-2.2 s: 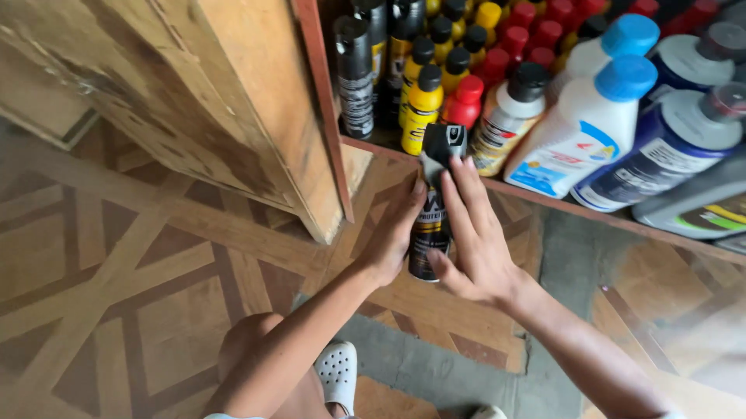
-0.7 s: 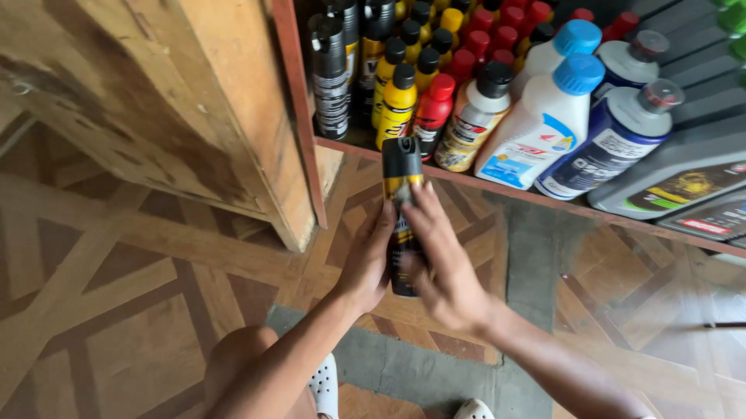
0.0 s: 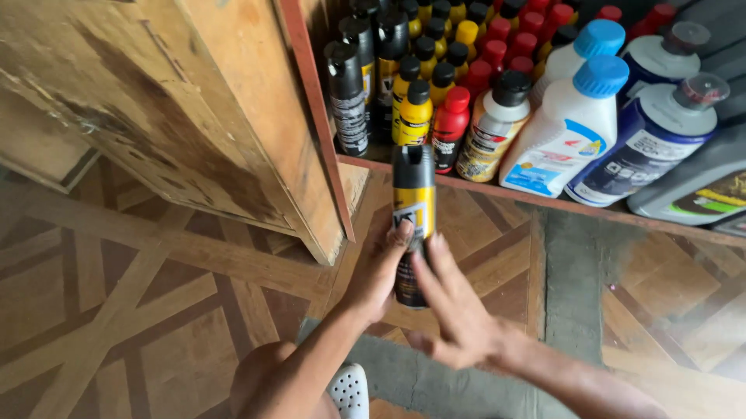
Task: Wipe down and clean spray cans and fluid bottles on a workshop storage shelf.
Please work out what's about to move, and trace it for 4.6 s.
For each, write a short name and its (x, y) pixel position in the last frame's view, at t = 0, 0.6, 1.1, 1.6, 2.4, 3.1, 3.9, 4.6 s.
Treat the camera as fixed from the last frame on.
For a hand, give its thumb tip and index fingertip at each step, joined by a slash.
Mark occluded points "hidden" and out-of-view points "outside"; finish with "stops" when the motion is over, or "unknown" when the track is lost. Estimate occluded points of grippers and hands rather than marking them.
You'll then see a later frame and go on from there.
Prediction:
black and yellow spray can: (413, 223) (439, 228) (437, 227) (439, 233) (422, 222) (443, 232) (394, 211) (380, 202)
dark gray wiping cloth: (434, 216) (464, 169) (466, 166) (467, 178) (432, 262) (468, 180) (430, 295) (440, 276)
left hand: (410, 228)/(424, 209) (429, 228)/(436, 206) (420, 223)/(434, 205) (428, 236)/(438, 221) (410, 224)/(428, 214) (454, 229)/(441, 204) (424, 222)/(405, 206) (414, 223)/(385, 181)
right hand: (417, 328)/(415, 255) (431, 275)/(450, 186) (437, 277)/(453, 181) (443, 290)/(452, 192) (435, 332)/(435, 260) (442, 273)/(473, 190) (421, 290)/(419, 236) (439, 281)/(417, 251)

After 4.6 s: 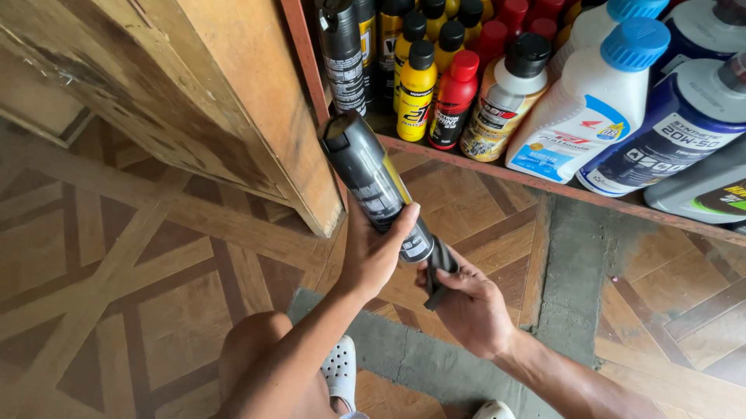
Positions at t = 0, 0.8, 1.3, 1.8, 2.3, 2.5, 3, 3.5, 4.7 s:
black and yellow spray can: (379, 189) (441, 231) (460, 239) (460, 240) (467, 235) (460, 235) (461, 279) (436, 248) (408, 234)
dark gray wiping cloth: (439, 270) (483, 220) (512, 189) (488, 202) (511, 194) (502, 202) (487, 196) (470, 240) (522, 196)
left hand: (414, 213)/(386, 166) (457, 264)/(446, 227) (469, 280)/(458, 243) (466, 280)/(453, 231) (466, 274)/(452, 232) (464, 270)/(452, 232) (469, 317)/(477, 282) (459, 283)/(456, 228) (424, 271)/(431, 229)
right hand: (438, 276)/(417, 242) (498, 214)/(486, 181) (469, 234)/(493, 178) (464, 239)/(489, 179) (463, 248)/(491, 170) (461, 248)/(499, 188) (474, 284)/(473, 196) (468, 247)/(457, 218) (545, 168)/(511, 157)

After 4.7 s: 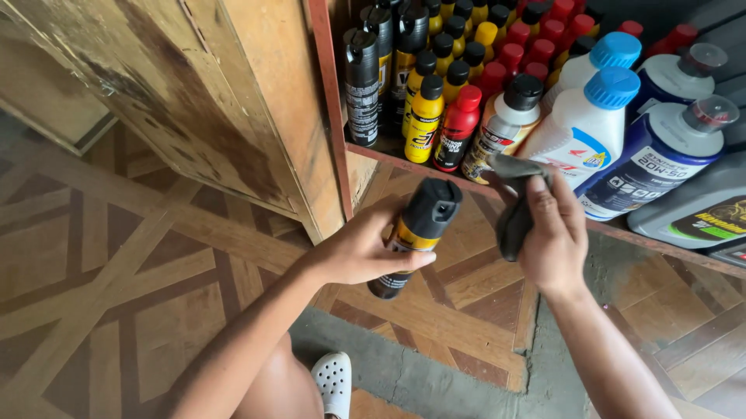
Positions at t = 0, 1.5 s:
black and yellow spray can: (414, 236) (401, 216)
dark gray wiping cloth: (514, 204) (485, 197)
left hand: (428, 268)/(434, 232) (416, 234)/(414, 192)
right hand: (533, 179)/(504, 170) (471, 211)/(469, 182)

